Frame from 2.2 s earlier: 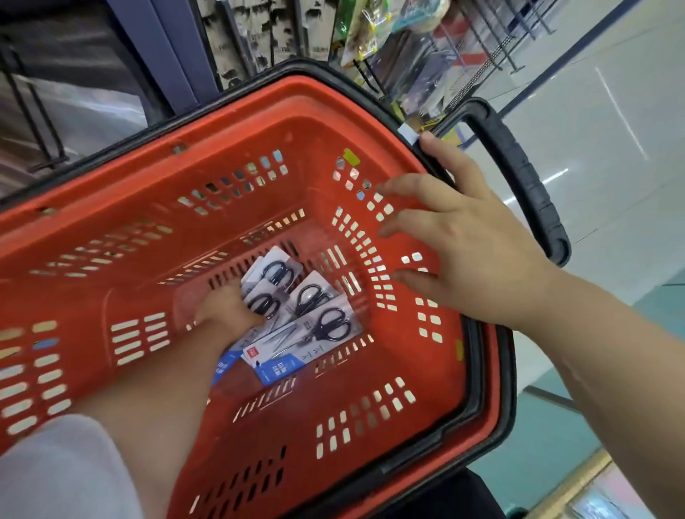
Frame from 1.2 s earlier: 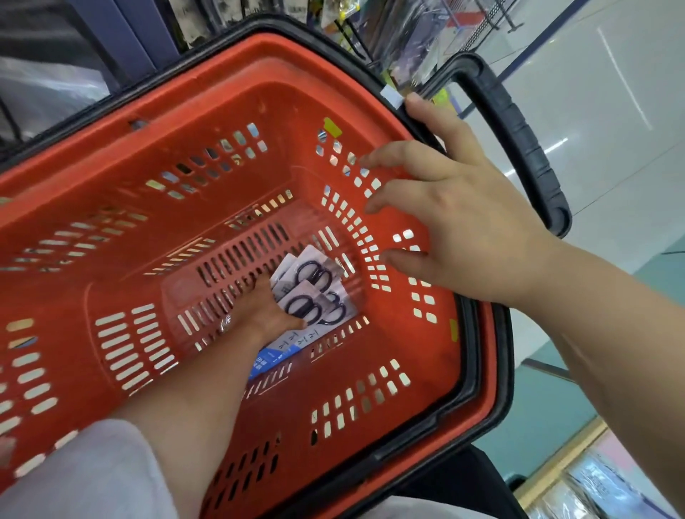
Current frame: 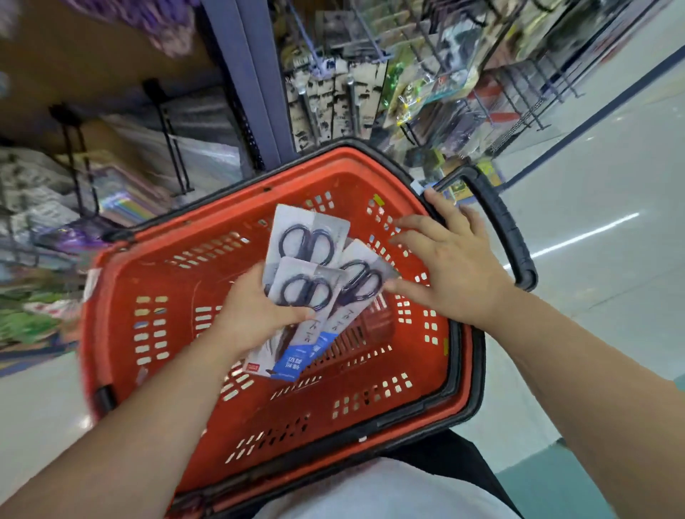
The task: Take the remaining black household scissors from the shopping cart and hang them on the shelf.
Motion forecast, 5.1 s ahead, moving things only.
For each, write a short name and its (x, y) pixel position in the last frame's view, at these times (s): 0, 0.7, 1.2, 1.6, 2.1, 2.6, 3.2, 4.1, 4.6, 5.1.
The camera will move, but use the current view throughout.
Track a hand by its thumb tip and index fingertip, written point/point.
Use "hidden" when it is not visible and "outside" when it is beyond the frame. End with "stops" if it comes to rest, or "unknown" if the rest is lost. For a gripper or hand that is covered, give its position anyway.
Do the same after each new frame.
packaged black household scissors: (340, 300) (350, 174) (284, 220) (224, 232) (145, 121) (159, 122) (233, 90) (92, 212) outside hidden
packaged black household scissors: (292, 316) (277, 283) (212, 260) hidden hidden hidden hidden hidden outside outside
packaged black household scissors: hidden hidden hidden hidden hidden hidden hidden (301, 291) (111, 388) (16, 409)
left hand: (315, 320)/(295, 274) (253, 248)/(238, 233) (208, 206)/(202, 186) (190, 185)/(168, 168) (87, 109)/(102, 106) (12, 191)/(22, 176) (79, 237)/(132, 219) (123, 198)/(142, 186) outside outside
right hand: (385, 283)/(397, 242) (372, 154)/(366, 179) (296, 162)/(302, 190) (256, 183)/(276, 129) (265, 158)/(266, 126) (273, 123)/(272, 85) (281, 76)/(281, 48) (162, 244)/(182, 146) (85, 179)/(30, 148) (193, 39)/outside

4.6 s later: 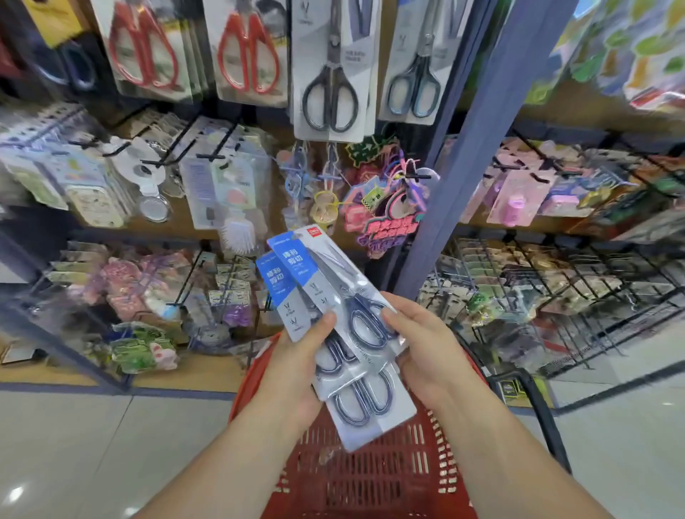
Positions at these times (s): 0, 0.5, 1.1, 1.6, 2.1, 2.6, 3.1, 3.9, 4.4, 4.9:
packaged black household scissors: (338, 294) (414, 272) (444, 152) (448, 16) (443, 17) (440, 4) (440, 4) (440, 4) hidden hidden
packaged black household scissors: (305, 324) (281, 287) (279, 76) (313, 8) (291, 6) outside (334, 37) outside outside outside
packaged black household scissors: (359, 396) (312, 387) (330, 219) (348, 158) (332, 158) (332, 154) (362, 203) (282, 67) (274, 55) (295, 64)
packaged black household scissors: hidden hidden hidden hidden hidden hidden hidden (294, 2) outside (297, 5)
packaged black household scissors: hidden hidden hidden hidden hidden hidden hidden (217, 33) (207, 22) (217, 32)
left hand: (335, 317)/(335, 297) (335, 314)/(331, 293) (309, 193)/(304, 154) (325, 159)/(318, 118) (314, 155)/(306, 111) (313, 153)/(300, 114) (351, 177)/(340, 148) (306, 177)/(288, 119) (300, 167)/(284, 109) (310, 178)/(292, 123)
right hand: (380, 316)/(367, 301) (455, 306)/(447, 289) (461, 221)/(448, 214) (451, 103)/(446, 99) (445, 86)/(433, 103) (406, 110)/(413, 132) (382, 209)/(390, 183) (429, 179)/(431, 162) (442, 108)/(448, 101) (399, 128)/(411, 133)

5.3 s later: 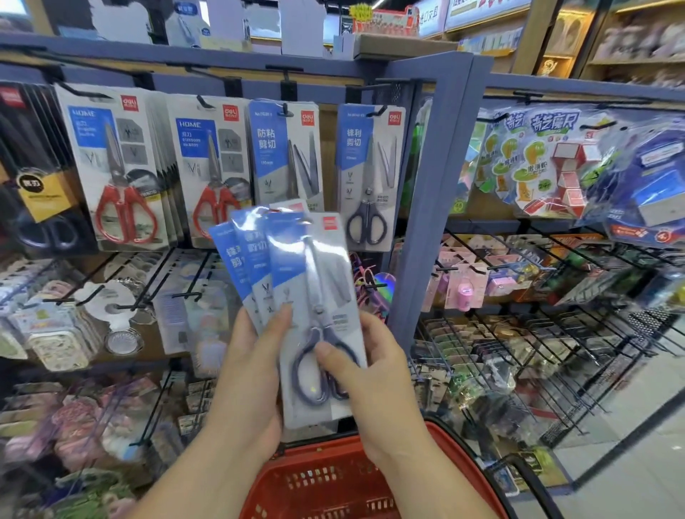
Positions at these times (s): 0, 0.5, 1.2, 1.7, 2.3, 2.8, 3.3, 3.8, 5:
packaged black household scissors: (315, 312) (360, 292) (370, 197) (366, 184) (374, 158) (374, 158) hidden hidden hidden
packaged black household scissors: (262, 273) (274, 308) (260, 279) (263, 269) (308, 307) (368, 271) (378, 187) (389, 193) hidden
packaged black household scissors: (236, 273) (216, 281) (198, 255) (195, 240) (254, 287) (279, 293) (281, 249) (315, 212) (368, 187)
left hand: (289, 310)/(286, 284) (268, 320)/(269, 294) (243, 298)/(246, 264) (246, 288)/(248, 256) (287, 317)/(294, 295) (266, 309)/(280, 287) (253, 266)/(270, 257) (290, 222)/(309, 220) (365, 235)/(350, 239)
right hand: (315, 348)/(330, 314) (367, 308)/(366, 301) (377, 227)/(376, 223) (367, 208)/(369, 225) (319, 342)/(324, 338) (385, 305)/(385, 302) (391, 219)/(386, 221) (399, 216)/(395, 248) (383, 245)/(374, 253)

